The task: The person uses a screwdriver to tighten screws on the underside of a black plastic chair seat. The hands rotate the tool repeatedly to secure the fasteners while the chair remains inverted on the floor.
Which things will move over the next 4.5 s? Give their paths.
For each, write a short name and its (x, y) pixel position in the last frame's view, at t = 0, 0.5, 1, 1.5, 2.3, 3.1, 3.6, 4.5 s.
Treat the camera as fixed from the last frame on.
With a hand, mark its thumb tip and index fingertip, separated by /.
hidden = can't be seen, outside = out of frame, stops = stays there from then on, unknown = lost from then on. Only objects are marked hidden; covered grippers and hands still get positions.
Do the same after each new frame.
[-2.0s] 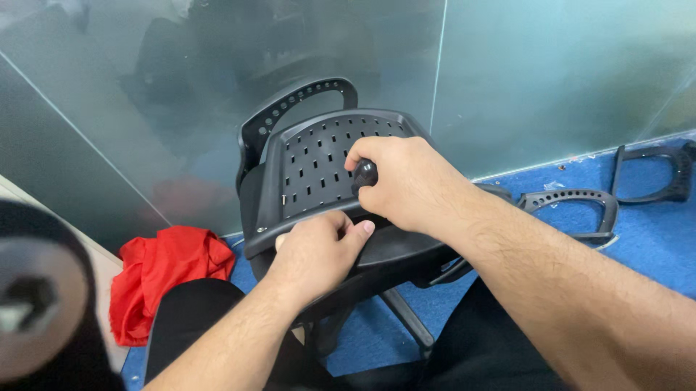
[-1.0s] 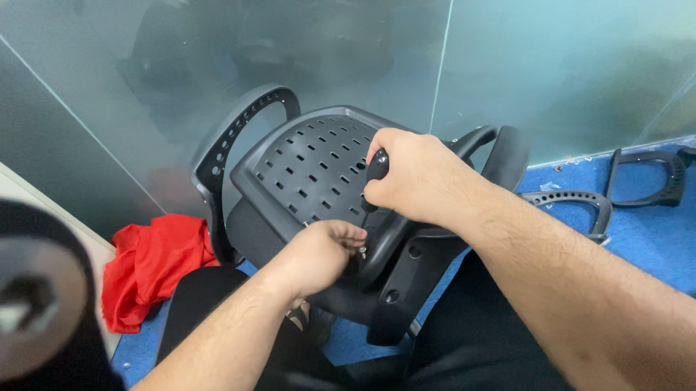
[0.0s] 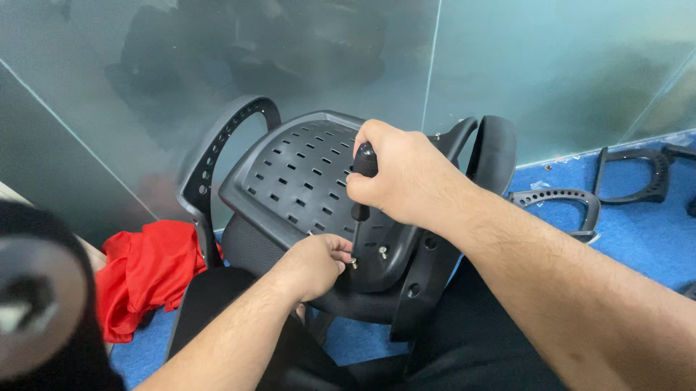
black-handled screwdriver: (361, 195) (358, 200) (349, 197) (338, 202) (339, 210) (340, 206) (338, 198) (352, 199)
small silver screw: (355, 264) (357, 266) (352, 267) (362, 270) (367, 276) (363, 274) stops
left hand: (340, 266)/(351, 254) (351, 269)/(356, 259) (360, 224)/(351, 190) (346, 211)/(357, 208) (358, 221)/(362, 221) (363, 216)/(361, 213) (351, 207)/(354, 202) (361, 211)/(356, 202)
right hand: (356, 182)/(365, 161) (350, 190)/(357, 166) (338, 176)/(349, 153) (327, 187)/(331, 170) (318, 190)/(338, 173) (325, 180)/(322, 161) (328, 168)/(314, 153) (327, 154)/(323, 151)

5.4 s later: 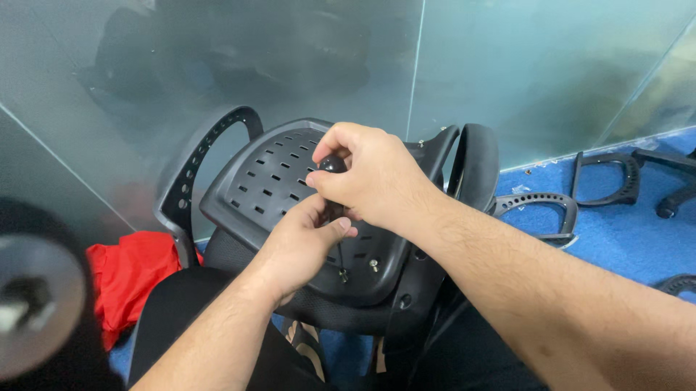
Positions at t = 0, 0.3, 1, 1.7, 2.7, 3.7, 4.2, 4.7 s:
left hand: (351, 219)/(358, 211) (350, 224)/(345, 219) (348, 232)/(328, 238) (339, 233)/(337, 224) (346, 225)/(340, 215) (336, 222)/(339, 224) (343, 228)/(340, 227) (346, 218)/(340, 225)
right hand: (317, 182)/(326, 168) (305, 182)/(291, 167) (299, 184)/(287, 161) (312, 178)/(294, 160) (307, 179)/(286, 166) (330, 178)/(301, 170) (324, 182)/(308, 170) (332, 171)/(312, 155)

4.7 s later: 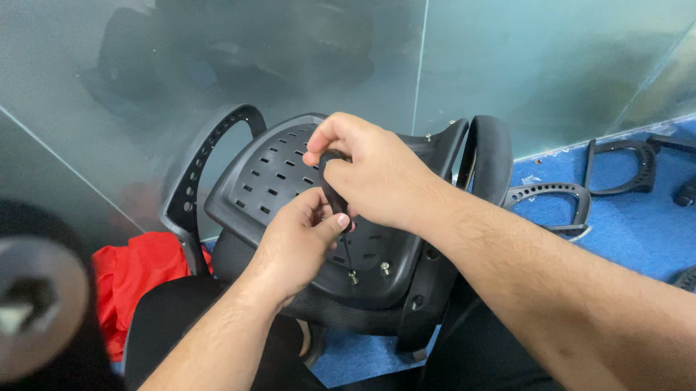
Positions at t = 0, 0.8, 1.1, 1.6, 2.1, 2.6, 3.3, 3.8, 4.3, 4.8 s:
black-handled screwdriver: (338, 205) (329, 205) (324, 204) (328, 200) (334, 200) (345, 183) (355, 172) (360, 179) (347, 185) (352, 186)
left hand: (349, 217)/(343, 224) (346, 218)/(335, 221) (345, 216)/(344, 213) (339, 217)/(343, 219) (341, 215)/(338, 217) (348, 197)/(359, 190) (357, 187)/(369, 179) (370, 201)/(365, 202) (363, 201)/(374, 195) (367, 206)/(379, 206)
right hand: (333, 169)/(313, 153) (309, 168)/(292, 154) (324, 170)/(295, 158) (339, 175)/(310, 150) (315, 185)/(314, 160) (337, 167)/(324, 129) (351, 155)/(341, 114) (338, 142)/(339, 117) (344, 157)/(312, 129) (345, 149)/(312, 134)

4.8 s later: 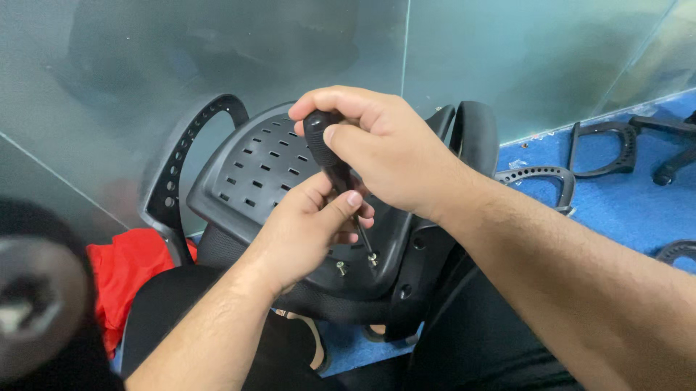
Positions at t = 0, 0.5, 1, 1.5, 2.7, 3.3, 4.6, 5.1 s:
small silver screw: (373, 260) (379, 240) (376, 233) (372, 249) (365, 251) stops
left hand: (357, 195)/(369, 194) (363, 196)/(371, 201) (355, 172)/(362, 184) (360, 178)/(364, 195) (364, 191)/(367, 195) (363, 192)/(365, 191) (350, 194)/(363, 184) (349, 191)/(361, 182)
right hand: (331, 134)/(294, 119) (315, 151)/(280, 139) (299, 131)/(286, 110) (303, 125)/(293, 109) (308, 126)/(300, 106) (317, 124)/(310, 96) (331, 136)/(289, 114) (337, 133)/(300, 115)

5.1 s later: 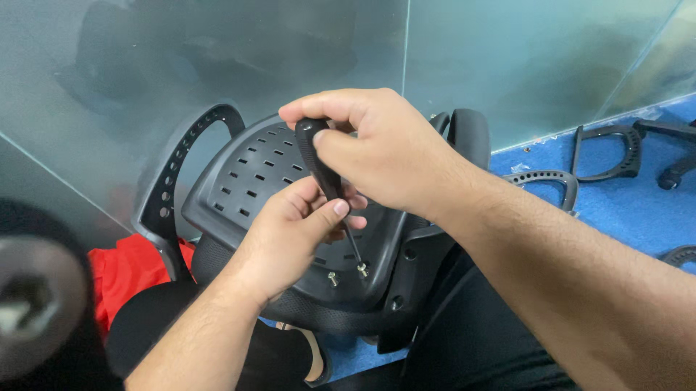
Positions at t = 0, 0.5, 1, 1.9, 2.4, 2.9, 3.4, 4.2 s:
right hand: (331, 145)/(294, 127) (320, 150)/(286, 128) (316, 144)/(288, 123) (332, 152)/(293, 131) (328, 147)/(286, 129) (333, 143)/(286, 118) (322, 135)/(278, 117) (291, 147)/(275, 127)

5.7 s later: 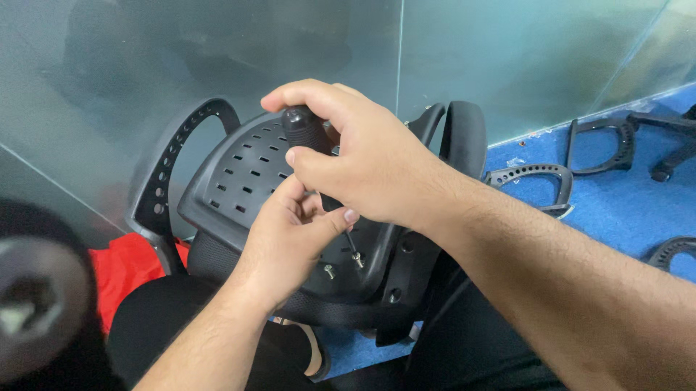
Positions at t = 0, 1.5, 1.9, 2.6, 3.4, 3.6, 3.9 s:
black-handled screwdriver: (323, 179) (317, 187) (315, 193) (313, 208) (310, 202) stops
left hand: (355, 214)/(348, 192) (325, 213)/(331, 202) (324, 214)/(335, 201) (327, 207)/(321, 200) (323, 201)/(323, 198) (327, 200)/(309, 183) (318, 193)/(314, 188)
right hand: (298, 154)/(269, 103) (306, 180)/(291, 126) (292, 187)/(301, 134) (290, 179)/(290, 169) (305, 180)/(297, 159) (285, 179)/(308, 154) (276, 164)/(269, 129)

